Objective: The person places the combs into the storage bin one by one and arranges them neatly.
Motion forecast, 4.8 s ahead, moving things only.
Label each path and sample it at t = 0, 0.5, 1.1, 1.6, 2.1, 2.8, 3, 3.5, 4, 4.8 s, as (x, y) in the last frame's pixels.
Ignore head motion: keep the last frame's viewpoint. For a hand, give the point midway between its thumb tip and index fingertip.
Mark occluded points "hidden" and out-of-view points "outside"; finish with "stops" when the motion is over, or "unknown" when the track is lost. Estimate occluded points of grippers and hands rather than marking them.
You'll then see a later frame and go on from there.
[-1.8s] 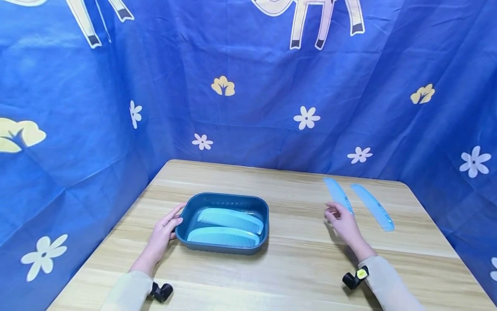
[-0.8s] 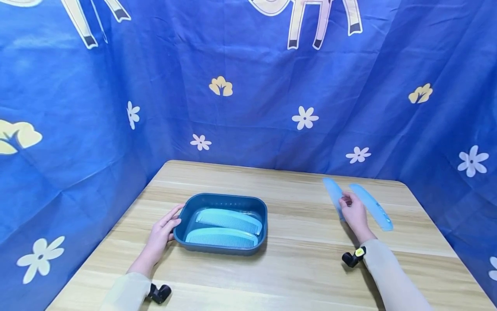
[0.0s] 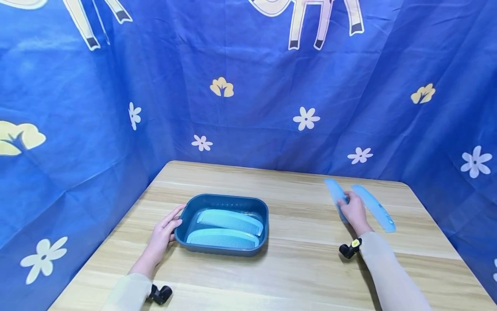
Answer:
light blue plastic comb: (339, 199) (339, 199) (340, 202) (340, 202) (337, 199) (332, 198) (330, 197) (321, 197) (308, 199) (289, 198)
right hand: (330, 195) (330, 195) (331, 199) (332, 198) (331, 195) (327, 193) (324, 191) (314, 192) (300, 193) (280, 191)

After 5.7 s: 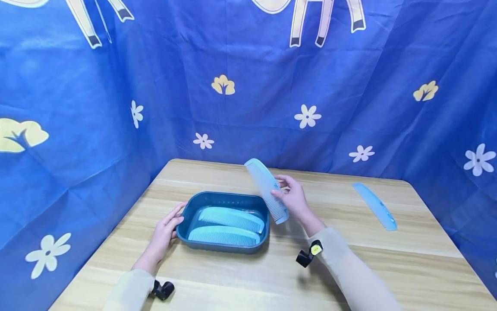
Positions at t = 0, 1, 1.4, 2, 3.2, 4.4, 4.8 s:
light blue plastic comb: (268, 190) (243, 194) (238, 202) (232, 214) stops
right hand: (260, 184) (232, 189) (228, 197) (223, 209) (233, 200) (257, 197) (268, 198)

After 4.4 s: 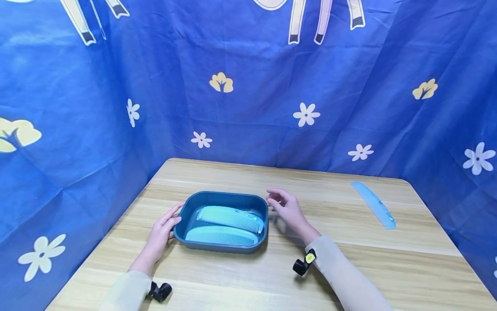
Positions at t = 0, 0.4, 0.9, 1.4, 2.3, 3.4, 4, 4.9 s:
right hand: (255, 196) (266, 197) (281, 196) (296, 199) (324, 199) (362, 197) (366, 202) (366, 203)

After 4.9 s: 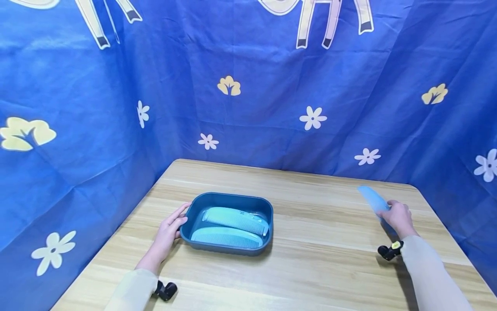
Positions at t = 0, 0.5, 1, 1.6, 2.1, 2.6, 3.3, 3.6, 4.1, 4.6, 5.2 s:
light blue plastic comb: (379, 207) (379, 212) (374, 207) (363, 203) (355, 199) (345, 196) (331, 194) (325, 196) (313, 200) (304, 206) (279, 207)
right hand: (372, 208) (372, 208) (367, 203) (358, 200) (350, 197) (341, 196) (326, 194) (320, 195) (309, 200) (299, 204) (274, 205)

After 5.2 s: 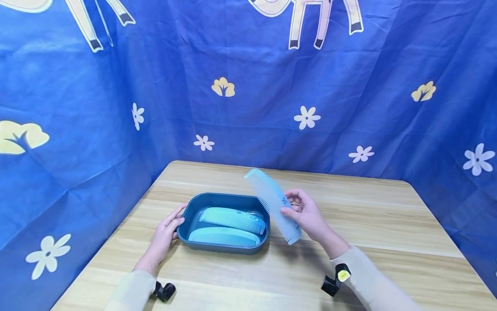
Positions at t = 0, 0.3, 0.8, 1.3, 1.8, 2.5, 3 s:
light blue plastic comb: (274, 205) (261, 206) (247, 202) (236, 207) (228, 221) (224, 236) (224, 236)
right hand: (270, 203) (256, 204) (241, 199) (230, 205) (221, 218) (220, 226) (220, 224)

